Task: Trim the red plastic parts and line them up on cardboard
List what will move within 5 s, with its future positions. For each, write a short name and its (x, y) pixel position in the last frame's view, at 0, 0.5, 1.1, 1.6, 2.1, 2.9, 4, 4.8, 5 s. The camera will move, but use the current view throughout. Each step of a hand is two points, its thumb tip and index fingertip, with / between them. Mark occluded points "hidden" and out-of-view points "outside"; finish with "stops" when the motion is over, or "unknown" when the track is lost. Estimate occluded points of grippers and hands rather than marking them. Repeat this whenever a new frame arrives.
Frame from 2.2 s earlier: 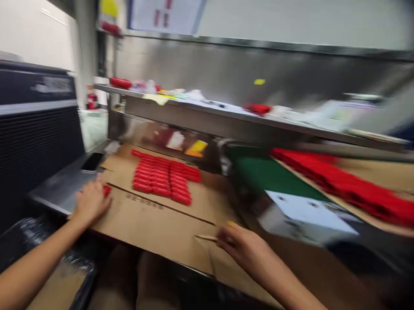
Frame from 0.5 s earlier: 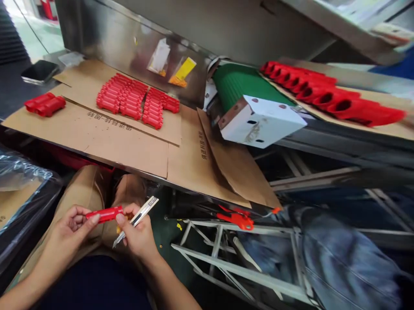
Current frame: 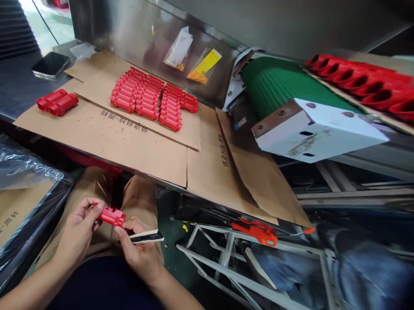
cream-handled utility knife: (145, 237) (130, 261) (146, 259) (148, 258) (144, 263) (142, 260) (147, 255) (151, 253) (144, 267)
red plastic tube part: (110, 215) (108, 211) (103, 207) (103, 208) (104, 219) (106, 219) (100, 208) stops
left hand: (108, 204)/(102, 205) (109, 200)/(103, 194) (103, 199)/(101, 191) (103, 198)/(101, 191) (109, 206)/(117, 201) (112, 206)/(119, 202) (104, 209)/(91, 200) stops
right hand: (117, 229)/(116, 233) (113, 227)/(110, 228) (118, 241)/(112, 229) (118, 240)/(113, 230) (111, 251)/(103, 243) (110, 249)/(106, 243) (122, 230)/(118, 220) (123, 232)/(122, 224) (121, 234)/(115, 227)

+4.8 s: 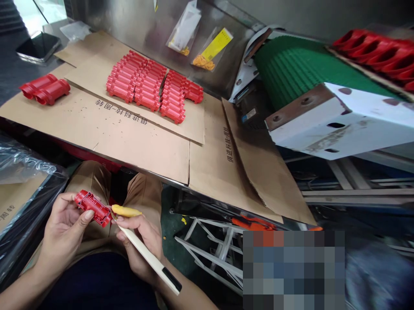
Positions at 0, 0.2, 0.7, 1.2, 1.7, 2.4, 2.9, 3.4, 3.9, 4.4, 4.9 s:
cream-handled utility knife: (148, 257) (141, 271) (144, 238) (142, 256) (145, 259) (145, 261) (154, 254) (151, 257) (149, 263) (149, 215) (152, 263)
red plastic tube part: (93, 208) (95, 208) (98, 208) (101, 212) (102, 212) (104, 214) (105, 218) (105, 219) (106, 220) (100, 226) (89, 216)
left hand: (96, 209)/(84, 199) (97, 206)/(85, 197) (95, 209)/(87, 195) (103, 217)/(97, 211) (105, 217)/(100, 212) (106, 217)/(101, 213) (102, 217)/(97, 209) (104, 219)/(99, 211) (106, 218)/(99, 208) (92, 214)/(111, 206) (99, 218)/(97, 207)
right hand: (119, 234)/(118, 224) (116, 234)/(110, 228) (137, 258)/(126, 253) (112, 230)/(108, 219) (115, 229)/(111, 221) (114, 232)/(112, 224) (122, 234)/(117, 222) (118, 233)/(114, 224) (118, 237)/(113, 229) (118, 212)/(121, 220) (119, 238)/(114, 225)

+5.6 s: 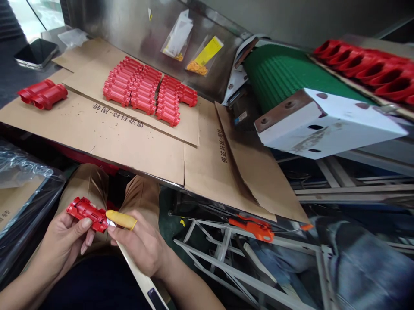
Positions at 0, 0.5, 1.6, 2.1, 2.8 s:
cream-handled utility knife: (138, 273) (145, 269) (166, 229) (159, 206) (186, 211)
red plastic tube part: (88, 214) (86, 224) (93, 211) (66, 95) (71, 91)
left hand: (95, 216)/(92, 219) (102, 228)/(90, 215) (97, 220)/(96, 204) (71, 99)/(59, 93) (122, 167)/(119, 165)
right hand: (113, 241)/(106, 235) (115, 241)/(112, 223) (139, 211)/(137, 204) (146, 199)/(141, 191) (156, 194)/(152, 195)

